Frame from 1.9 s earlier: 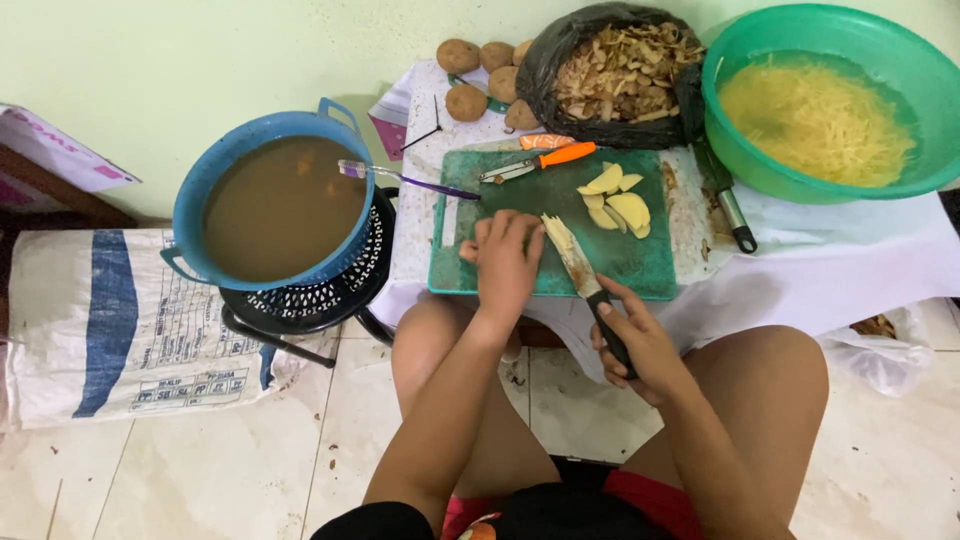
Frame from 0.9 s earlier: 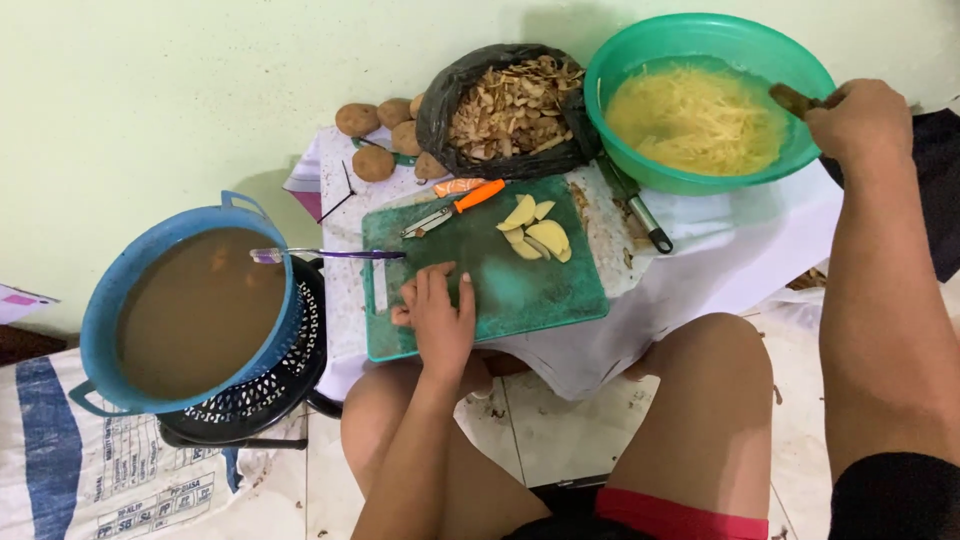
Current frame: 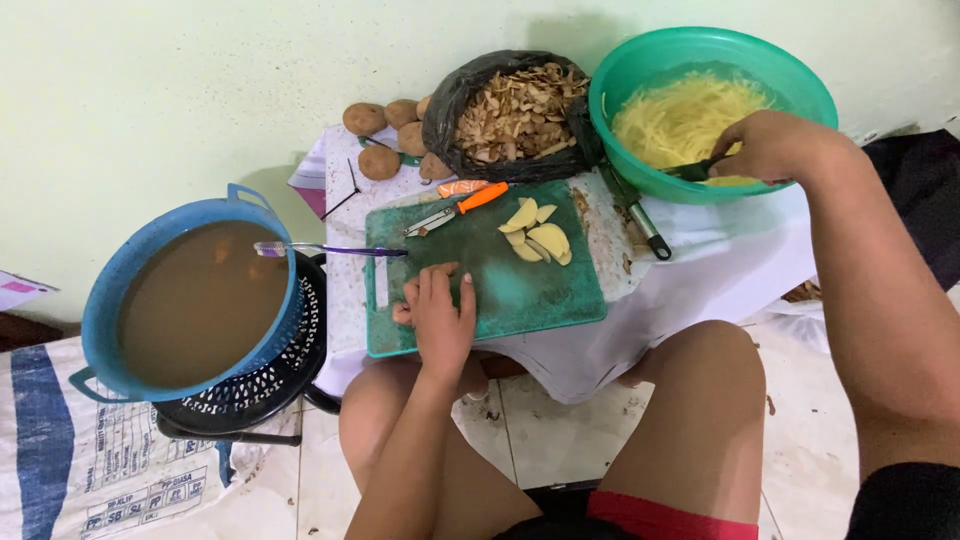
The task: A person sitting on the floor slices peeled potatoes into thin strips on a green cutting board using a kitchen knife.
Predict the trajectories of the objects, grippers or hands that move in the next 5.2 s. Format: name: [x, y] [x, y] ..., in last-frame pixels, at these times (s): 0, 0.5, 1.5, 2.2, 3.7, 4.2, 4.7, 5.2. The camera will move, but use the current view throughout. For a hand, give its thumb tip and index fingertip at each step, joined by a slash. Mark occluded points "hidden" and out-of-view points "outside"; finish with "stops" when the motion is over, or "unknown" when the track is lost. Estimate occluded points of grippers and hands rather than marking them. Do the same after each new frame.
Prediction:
kitchen knife with black handle: [699, 170] [758, 115] [739, 153] [609, 251] [548, 290] [514, 313] [507, 312] [498, 302]
peeled potato slice: hidden hidden hidden hidden [492, 275] [486, 292] [490, 300] [491, 301]
left hand: [467, 282]/[455, 269] [469, 281]/[457, 267] [467, 282]/[455, 269] [536, 244]/[544, 227] [486, 270]/[483, 271] [471, 295]/[478, 287] [481, 299]/[482, 297] [483, 301]/[482, 297]
right hand: [720, 178]/[723, 166] [779, 134]/[782, 134] [752, 173]/[762, 158] [627, 269]/[627, 261] [572, 309]/[570, 297] [539, 342]/[533, 316] [531, 341]/[521, 308] [524, 341]/[512, 310]

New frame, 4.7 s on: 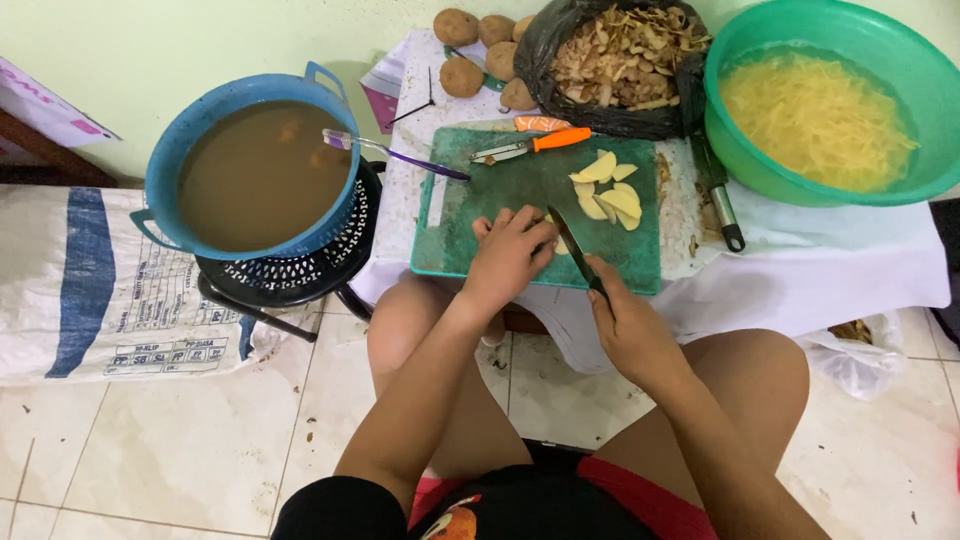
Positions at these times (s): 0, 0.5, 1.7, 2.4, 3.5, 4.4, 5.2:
kitchen knife with black handle: [579, 260] [570, 249] [590, 287] [568, 246] stops
right hand: [597, 294]/[592, 259] [588, 292]/[580, 261] [610, 337]/[604, 298] [584, 283]/[580, 246] [589, 287]/[583, 254] [584, 278]/[578, 245] [586, 287]/[580, 253]

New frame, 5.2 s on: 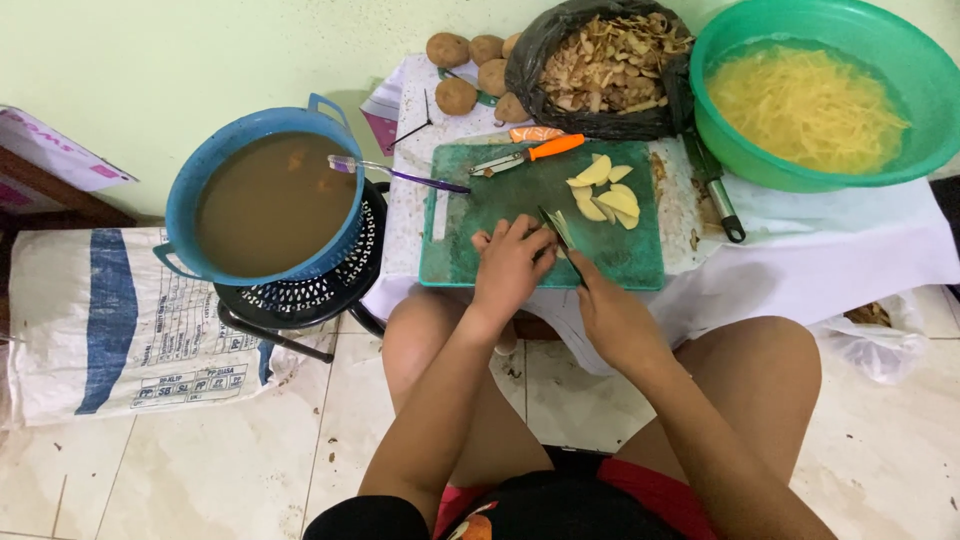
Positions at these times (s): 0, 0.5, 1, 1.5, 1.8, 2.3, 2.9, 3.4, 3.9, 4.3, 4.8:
kitchen knife with black handle: [567, 252] [583, 266] [566, 248] [581, 269] [593, 282] [576, 263] [588, 269] [563, 248] [586, 257] [563, 249] [580, 260]
right hand: [587, 290]/[579, 258] [603, 299]/[595, 267] [586, 286]/[579, 253] [601, 302]/[591, 267] [615, 317]/[603, 282] [597, 297]/[587, 265] [609, 298]/[600, 265] [581, 281]/[573, 252] [602, 285]/[592, 253] [580, 286]/[572, 257] [599, 295]/[592, 261]

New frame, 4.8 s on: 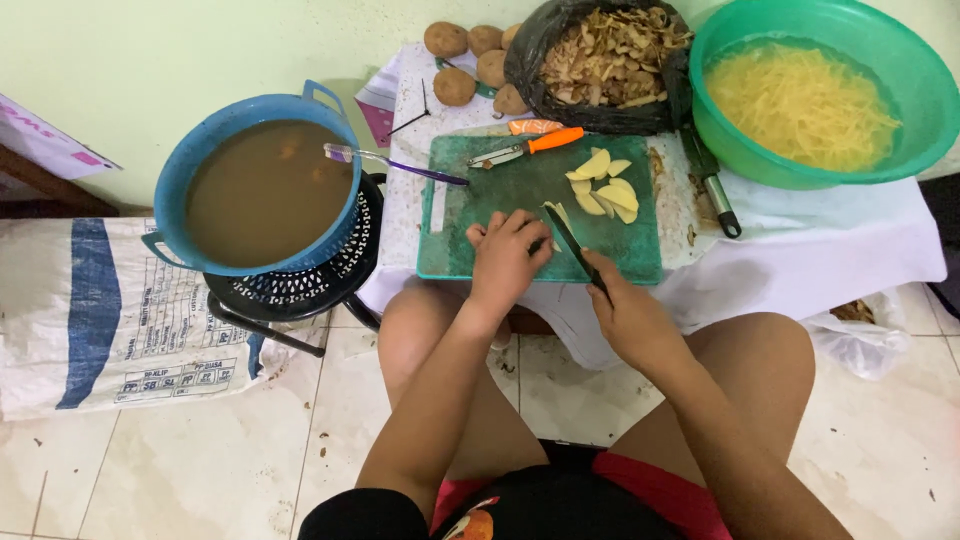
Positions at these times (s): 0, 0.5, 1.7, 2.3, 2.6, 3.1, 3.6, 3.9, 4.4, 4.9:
kitchen knife with black handle: [579, 255] [558, 242] [575, 255] [564, 257] [576, 257] [558, 247] [572, 264] [573, 269] [569, 262] [615, 280]
right hand: [598, 290]/[591, 257] [579, 279]/[570, 243] [597, 292]/[588, 251] [584, 292]/[575, 249] [595, 293]/[589, 255] [575, 286]/[566, 245] [592, 298]/[583, 257] [593, 301]/[585, 261] [591, 298]/[580, 260] [622, 298]/[619, 262]

